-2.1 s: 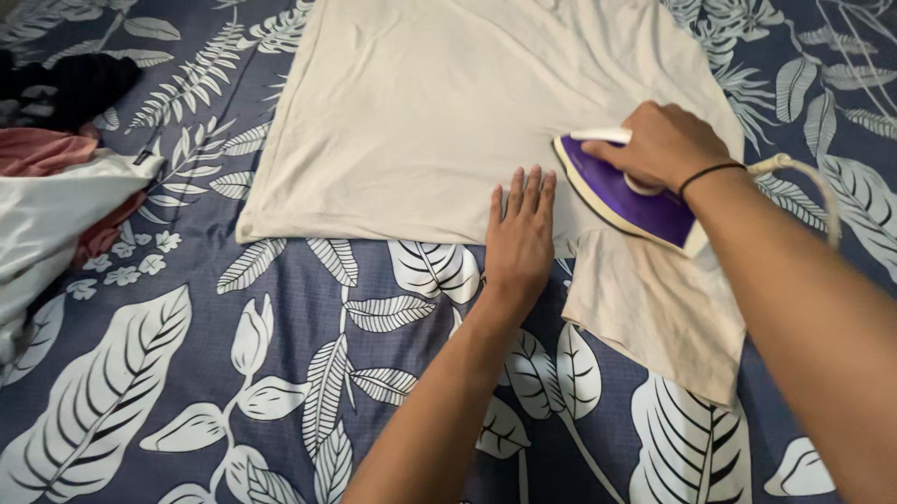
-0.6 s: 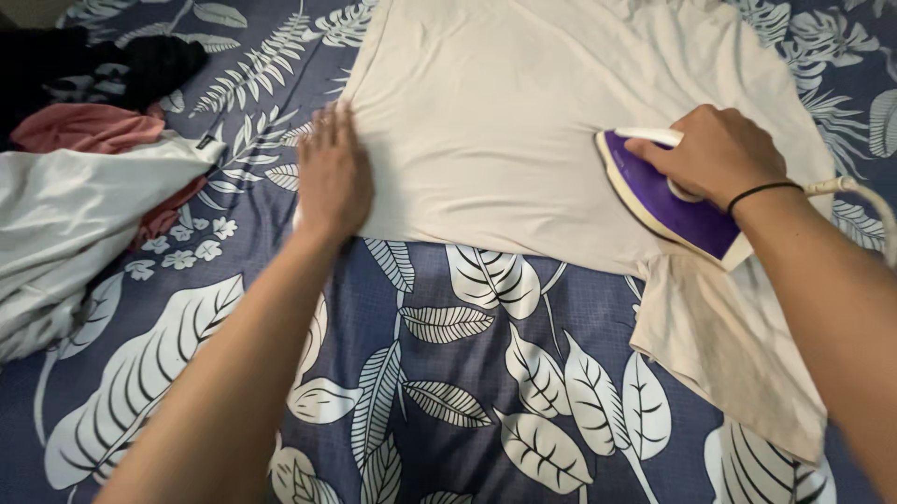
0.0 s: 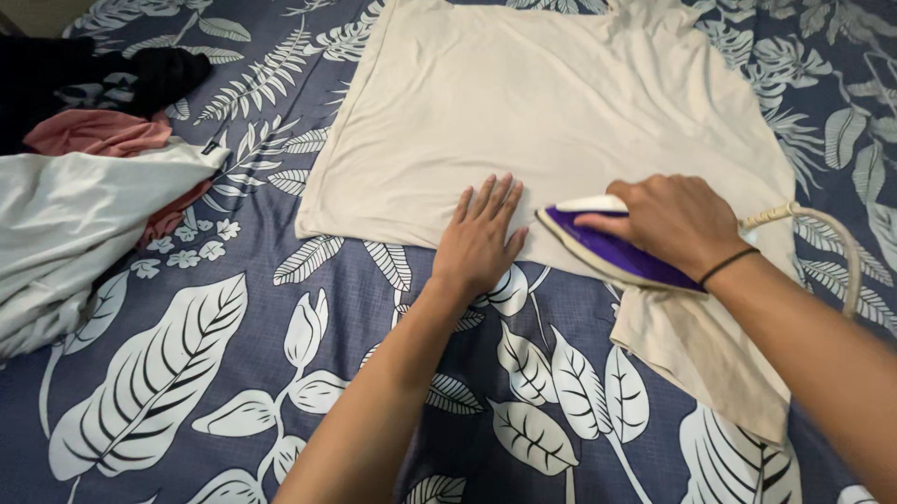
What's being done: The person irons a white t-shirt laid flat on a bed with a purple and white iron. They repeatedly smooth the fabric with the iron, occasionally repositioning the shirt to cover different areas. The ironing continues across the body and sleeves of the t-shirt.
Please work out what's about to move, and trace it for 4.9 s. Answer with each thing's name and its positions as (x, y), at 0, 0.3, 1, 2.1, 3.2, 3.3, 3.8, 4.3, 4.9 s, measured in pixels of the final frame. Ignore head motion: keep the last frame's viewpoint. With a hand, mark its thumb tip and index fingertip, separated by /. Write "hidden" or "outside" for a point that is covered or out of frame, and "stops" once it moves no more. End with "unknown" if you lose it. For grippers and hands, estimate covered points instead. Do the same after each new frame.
purple and white iron: (624, 248) (620, 195) (605, 225) (588, 200) (527, 190) (528, 188) (506, 234) (512, 189) (507, 233)
left hand: (523, 230)/(515, 181) (527, 228)/(520, 179) (517, 232)/(509, 181) (509, 227)/(498, 176) (348, 207)/(328, 163) (348, 208)/(326, 165) (339, 208)/(327, 168) (342, 210)/(324, 167) (349, 210)/(342, 167)
right hand: (581, 227)/(622, 210) (578, 163)/(626, 155) (562, 199)/(605, 183) (543, 171)/(588, 160) (482, 162)/(531, 154) (482, 154)/(531, 151) (461, 223)/(499, 198) (464, 157)/(515, 154) (466, 230)/(505, 207)

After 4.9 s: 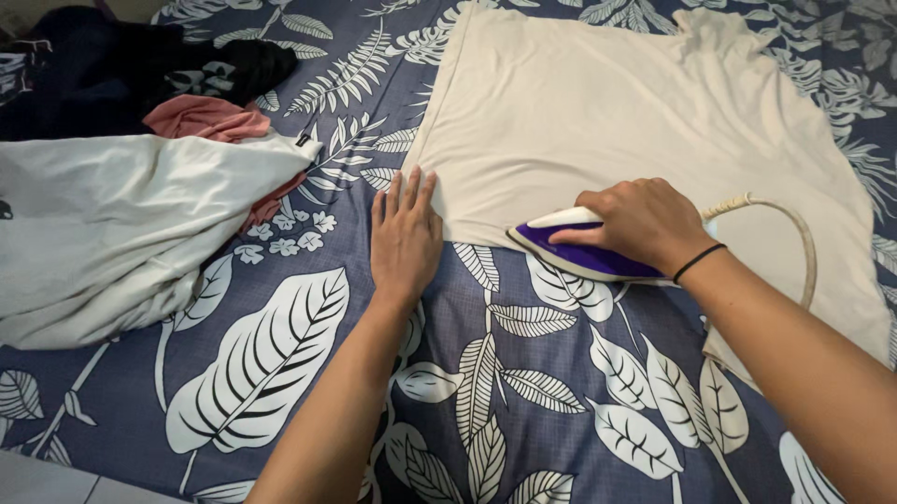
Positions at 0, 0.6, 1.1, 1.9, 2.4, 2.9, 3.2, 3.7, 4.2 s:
purple and white iron: (594, 248) (589, 203) (593, 240) (567, 195) (568, 205) (560, 231) (561, 214) (559, 202) (527, 209)
left hand: (432, 214)/(428, 172) (433, 214)/(422, 175) (432, 214)/(420, 173) (437, 217)/(421, 176) (429, 215)/(411, 174) (421, 175)/(419, 145) (430, 158)/(438, 134) (434, 202)/(443, 168) (417, 216)/(416, 172)
right hand: (554, 242)/(592, 221) (550, 176)/(600, 166) (546, 221)/(586, 220) (524, 166)/(572, 157) (520, 181)/(567, 177) (517, 221)/(556, 198) (522, 199)/(570, 185) (509, 176)/(559, 167) (488, 192)/(531, 175)

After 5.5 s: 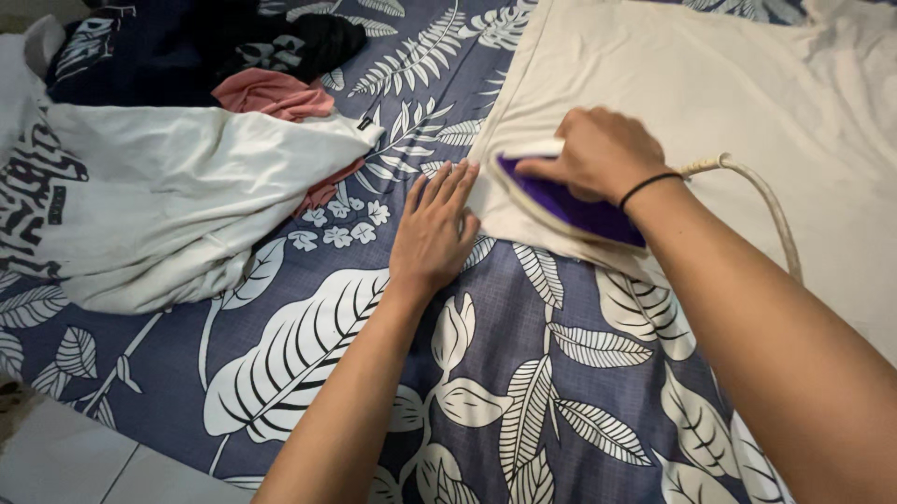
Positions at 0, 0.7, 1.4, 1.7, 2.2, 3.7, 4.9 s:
purple and white iron: (575, 203) (545, 187) (645, 233) (575, 221) (711, 271) (600, 221) (554, 169)
left hand: (470, 215)/(469, 162) (463, 222)/(469, 167) (462, 214)/(471, 168) (461, 212)/(474, 168) (478, 198)/(482, 165) (493, 211)/(477, 163) (483, 215)/(478, 168)
right hand: (520, 171)/(572, 155) (499, 166)/(550, 149) (584, 218)/(629, 201) (519, 206)/(575, 185) (650, 249)/(695, 232) (552, 197)/(602, 183) (508, 141)/(563, 129)

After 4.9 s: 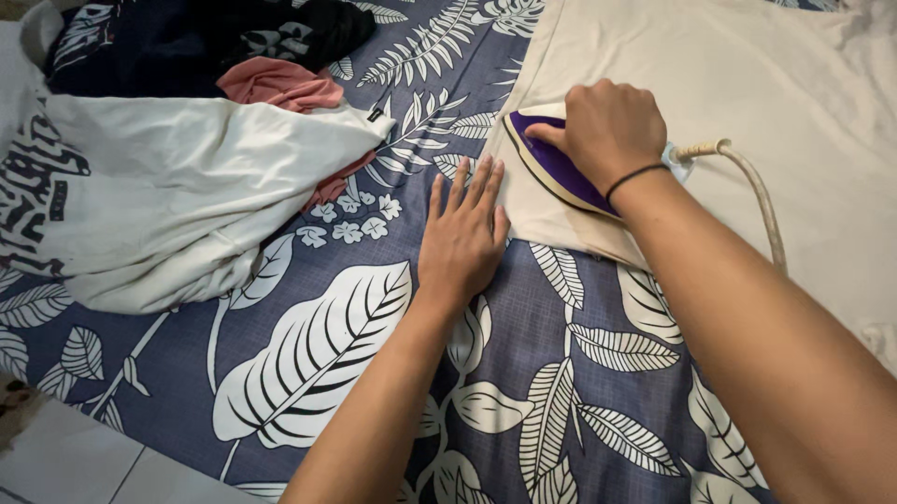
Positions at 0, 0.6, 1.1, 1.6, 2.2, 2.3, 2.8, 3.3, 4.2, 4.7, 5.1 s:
purple and white iron: (575, 165) (700, 210) (623, 222) (756, 272) (745, 225) (744, 221) (743, 288) (739, 219) (759, 212) (761, 284) (755, 227)
left hand: (500, 213)/(496, 163) (496, 206)/(486, 157) (497, 205)/(488, 156) (512, 205)/(514, 155) (633, 227)/(627, 172) (634, 227)/(627, 172) (629, 230)/(628, 176) (635, 233)/(631, 175) (634, 230)/(625, 171) stops
right hand: (527, 135)/(586, 122) (640, 185)/(697, 181) (568, 198)/(615, 182) (700, 242)/(731, 232) (712, 171)/(756, 165) (709, 164)/(752, 163) (696, 242)/(740, 234) (704, 163)/(758, 170) (719, 161)/(779, 166) (711, 243)/(763, 234) (710, 182)/(772, 179)

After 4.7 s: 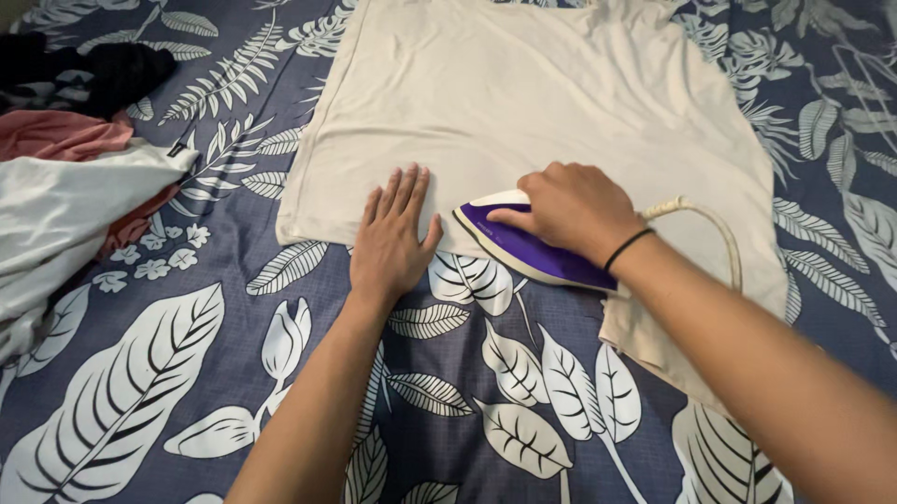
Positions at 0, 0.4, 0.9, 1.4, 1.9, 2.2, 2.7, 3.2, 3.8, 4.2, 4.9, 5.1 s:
purple and white iron: (538, 245) (533, 199) (626, 217) (584, 215) (673, 224) (660, 224) (632, 216) (641, 199) (613, 187) (624, 215) (678, 215) (716, 250)
left hand: (438, 218)/(420, 167) (440, 217)/(424, 166) (438, 215)/(423, 165) (442, 216)/(433, 174) (474, 241)/(476, 220) (482, 237)/(483, 219) (513, 224)/(514, 212) (544, 177)/(547, 155) (532, 192)/(533, 152) stops
right hand: (493, 218)/(536, 204) (491, 167)/(539, 157) (576, 206)/(604, 187) (532, 206)/(568, 181) (620, 203)/(659, 198) (605, 202)/(644, 194) (587, 195)/(625, 177) (590, 176)/(640, 165) (571, 158)/(622, 148) (578, 192)/(618, 181) (634, 170)/(661, 168) (666, 205)/(688, 201)

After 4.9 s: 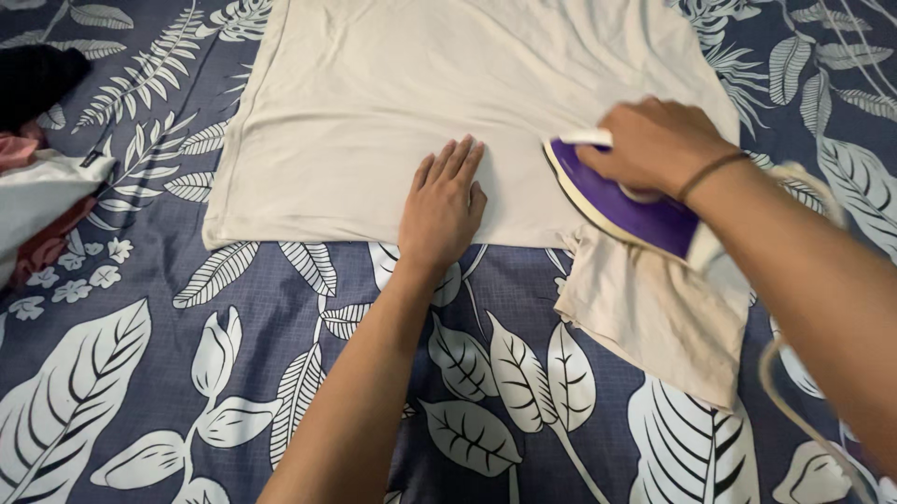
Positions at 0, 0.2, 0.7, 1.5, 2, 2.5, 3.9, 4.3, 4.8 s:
purple and white iron: (631, 200) (671, 235) (638, 193) (656, 201) (685, 241) (681, 199) (716, 249) (695, 192) (714, 223)
left hand: (474, 186)/(476, 143) (474, 186)/(474, 144) (476, 187)/(476, 144) (477, 187)/(477, 145) (525, 179)/(524, 150) (587, 207)/(595, 170) (598, 212)/(597, 175) stops
right hand: (582, 155)/(610, 150) (617, 192)/(640, 185) (608, 136)/(622, 109) (627, 146)/(623, 130) (655, 181)/(646, 164) (661, 133)/(663, 119) (681, 191)/(675, 171) (676, 133)/(683, 114) (684, 164)/(684, 150)

